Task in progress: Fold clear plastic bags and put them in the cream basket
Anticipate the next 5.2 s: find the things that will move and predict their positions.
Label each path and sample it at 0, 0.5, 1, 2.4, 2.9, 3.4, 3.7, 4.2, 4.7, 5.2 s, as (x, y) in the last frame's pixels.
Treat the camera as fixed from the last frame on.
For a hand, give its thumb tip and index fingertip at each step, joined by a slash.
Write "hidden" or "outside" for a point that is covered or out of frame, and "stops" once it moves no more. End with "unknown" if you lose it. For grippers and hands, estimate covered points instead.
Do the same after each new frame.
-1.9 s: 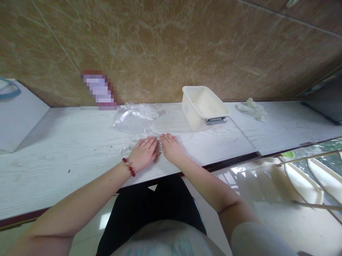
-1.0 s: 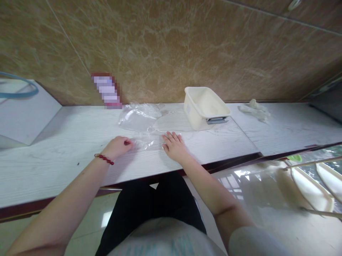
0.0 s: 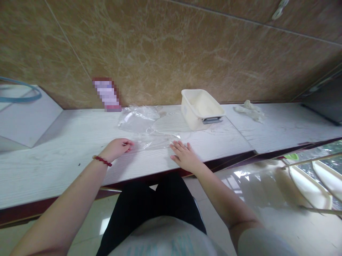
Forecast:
clear plastic bag: (152, 143) (153, 142) (156, 143) (156, 140) (156, 140) (156, 140) (156, 140) (156, 139) (156, 139) (154, 136)
left hand: (132, 146)/(133, 146) (132, 143)/(133, 140) (162, 144)/(164, 136) (146, 123)/(143, 129) (146, 128)/(143, 128) (146, 130)/(145, 127) (147, 128)/(145, 128) (152, 131)/(150, 124) (153, 132)/(151, 132) (152, 133)/(152, 133)
right hand: (172, 157)/(170, 145) (175, 151)/(175, 141) (165, 145)/(165, 136) unknown

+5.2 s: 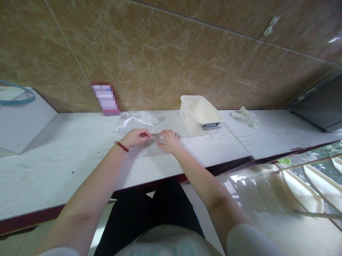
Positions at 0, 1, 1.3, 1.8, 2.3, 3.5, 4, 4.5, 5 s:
clear plastic bag: (153, 142) (153, 144) (154, 146) (156, 145) (158, 148) (150, 147) (149, 146) stops
left hand: (151, 138)/(151, 138) (157, 149)/(154, 138) (151, 143)/(154, 142) (149, 145)/(152, 146) (149, 150)/(153, 149) (139, 142)/(143, 137) (139, 141)/(139, 141) (133, 145)/(133, 146) (132, 143)/(130, 143)
right hand: (158, 143)/(159, 134) (158, 142)/(158, 141) (158, 142)/(157, 142) (163, 142)/(162, 140) (171, 142)/(173, 141) (156, 141)/(156, 141) (156, 141)/(155, 141) (154, 146)/(152, 146) (155, 142)/(155, 142)

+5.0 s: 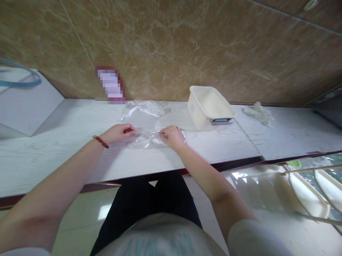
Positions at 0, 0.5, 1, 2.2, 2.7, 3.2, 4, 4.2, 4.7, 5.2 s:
left hand: (137, 133)/(135, 133) (138, 135)/(136, 135) (138, 137)/(137, 137) (160, 141)/(161, 127) (158, 135)/(159, 132) (156, 133)/(158, 132) (148, 143)/(150, 144) (145, 146)/(147, 146) (121, 118)/(113, 106) (118, 98)/(104, 86)
right hand: (160, 134)/(160, 134) (161, 134)/(161, 133) (158, 136)/(158, 135) (159, 135)/(158, 135) (160, 134)/(159, 133) (159, 134)/(159, 131) (159, 140)/(157, 140) (161, 140)/(155, 141) stops

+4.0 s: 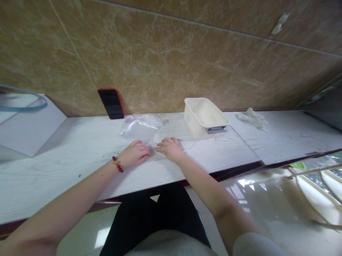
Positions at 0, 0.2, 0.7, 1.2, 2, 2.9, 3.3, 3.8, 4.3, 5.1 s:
clear plastic bag: (153, 151) (151, 152) (149, 153) (150, 152) (150, 153) (159, 150) (159, 151) (161, 150) (157, 152) (154, 153)
left hand: (148, 156)/(149, 156) (145, 159)/(147, 159) (121, 132)/(113, 122) (118, 114)/(105, 104) (128, 123)/(120, 113) (151, 155)/(154, 156) (152, 155)/(152, 156) (151, 154)/(158, 150) (150, 154)/(157, 150) (136, 164)/(142, 155)
right hand: (159, 152)/(156, 151) (160, 152)/(154, 153) (162, 153)/(153, 154) (161, 153)/(154, 154) (162, 153)/(153, 154) (168, 148)/(166, 143) (179, 146)/(180, 145) (181, 145)/(183, 144) (152, 163)/(158, 149) (167, 156)/(168, 146)

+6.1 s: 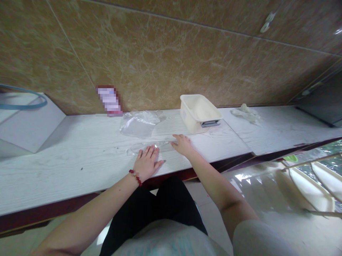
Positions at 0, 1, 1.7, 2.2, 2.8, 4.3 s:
clear plastic bag: (156, 146) (155, 146) (149, 142) (148, 143) (140, 146) (145, 150)
left hand: (163, 161)/(158, 149) (169, 153)/(160, 143) (159, 145)/(149, 134) (146, 146)/(145, 138) (136, 145)/(134, 141) (144, 156)/(145, 145)
right hand: (171, 143)/(173, 135) (177, 145)/(180, 144) (150, 142)/(148, 135) (153, 145)/(153, 139) (147, 162)/(148, 146) (148, 158)/(146, 148)

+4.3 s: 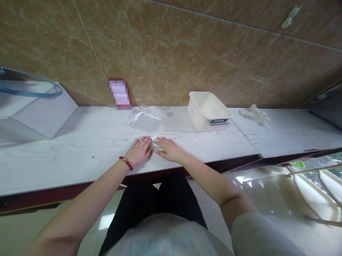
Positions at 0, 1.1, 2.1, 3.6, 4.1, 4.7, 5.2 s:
clear plastic bag: (152, 144) (152, 142) (152, 123) (155, 125) (156, 124) (155, 123) (157, 126)
left hand: (151, 149)/(152, 139) (150, 149)/(151, 141) (153, 117)/(153, 118) (151, 122)/(152, 120) (155, 123)/(153, 120) (155, 121)/(149, 114) (154, 120)/(154, 123)
right hand: (155, 152)/(154, 142) (162, 146)/(160, 146) (154, 117)/(156, 116) (159, 119)/(158, 120) (161, 118)/(161, 119) (159, 118)/(159, 122) (159, 118)/(158, 123)

